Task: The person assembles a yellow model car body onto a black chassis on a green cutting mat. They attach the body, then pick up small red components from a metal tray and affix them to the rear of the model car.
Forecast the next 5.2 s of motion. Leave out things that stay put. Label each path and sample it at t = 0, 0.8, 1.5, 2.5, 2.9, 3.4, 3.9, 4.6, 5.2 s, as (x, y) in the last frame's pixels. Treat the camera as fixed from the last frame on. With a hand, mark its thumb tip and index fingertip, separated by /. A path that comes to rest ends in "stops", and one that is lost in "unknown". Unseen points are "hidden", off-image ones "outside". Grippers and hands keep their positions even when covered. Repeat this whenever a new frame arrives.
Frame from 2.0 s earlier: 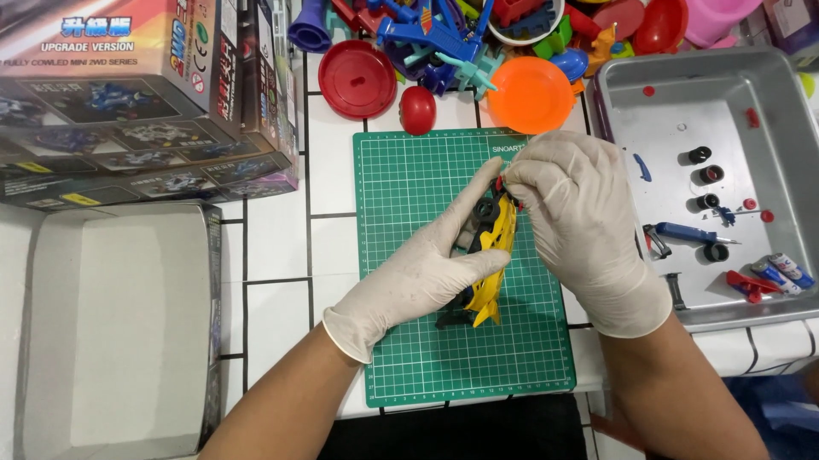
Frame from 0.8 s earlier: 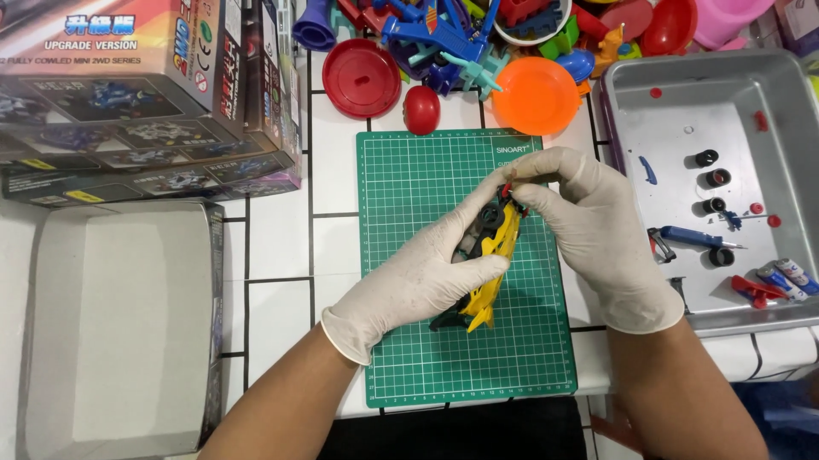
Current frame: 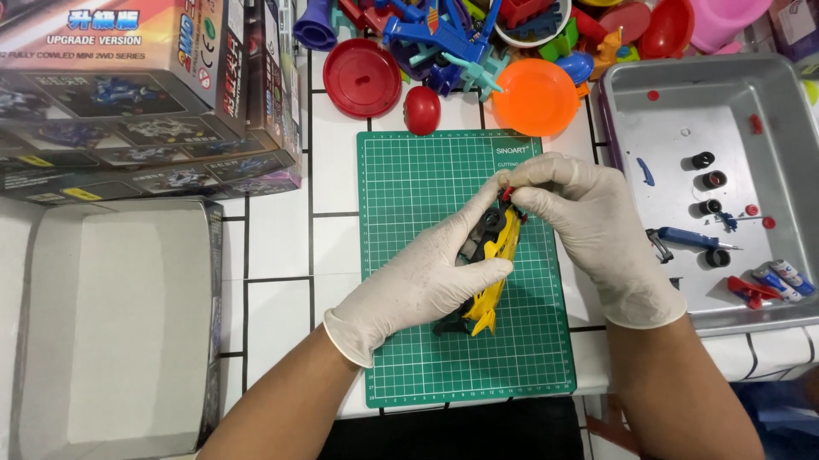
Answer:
left hand: (509, 263)/(502, 168) (508, 263)/(501, 170) (505, 254)/(513, 177) (502, 256)/(513, 180) (502, 258)/(517, 183) (501, 256)/(507, 182) (496, 258)/(509, 182) (496, 259)/(497, 179) (494, 263)/(500, 173)

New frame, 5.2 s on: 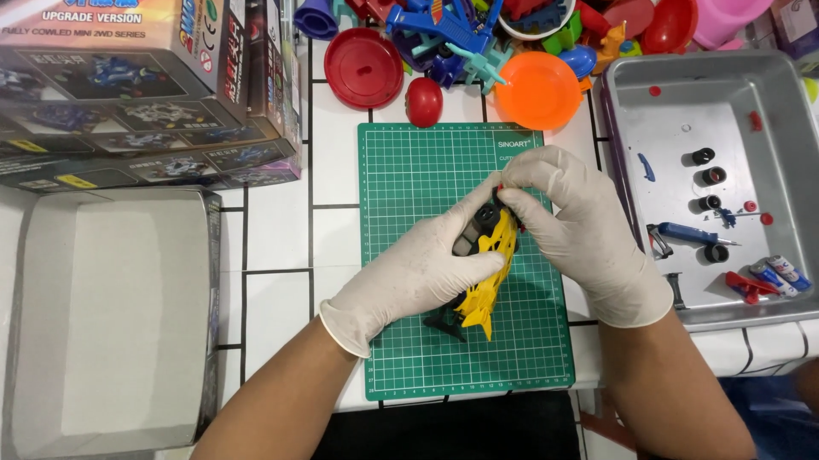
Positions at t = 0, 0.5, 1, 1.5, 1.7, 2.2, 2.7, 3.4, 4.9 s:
left hand: (498, 257)/(505, 167) (497, 250)/(499, 168) (500, 254)/(500, 167) (499, 257)/(499, 164) (498, 257)/(499, 167) (497, 256)/(484, 170) (501, 261)/(493, 170) (497, 256)/(491, 165) (503, 268)/(493, 199)

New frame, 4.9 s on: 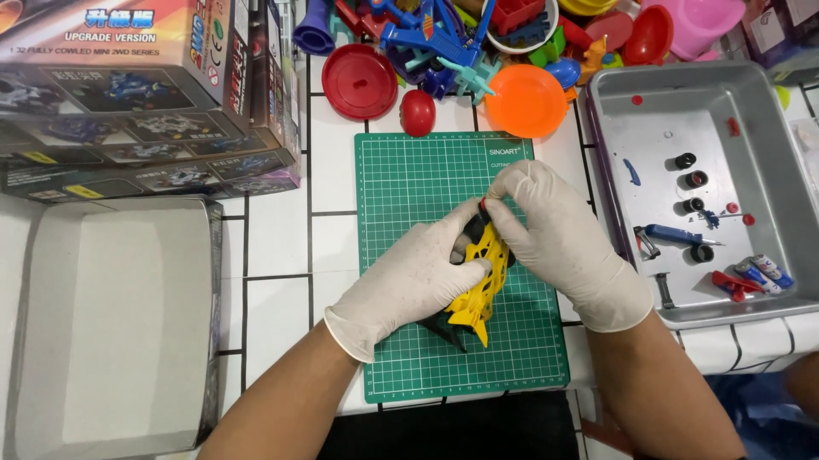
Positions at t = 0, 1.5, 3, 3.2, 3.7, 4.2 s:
right hand: (491, 201)/(493, 204) (523, 182)/(514, 174) (492, 199)/(491, 195) (490, 199)/(490, 194) (480, 202)/(485, 193) (499, 192)/(495, 177)

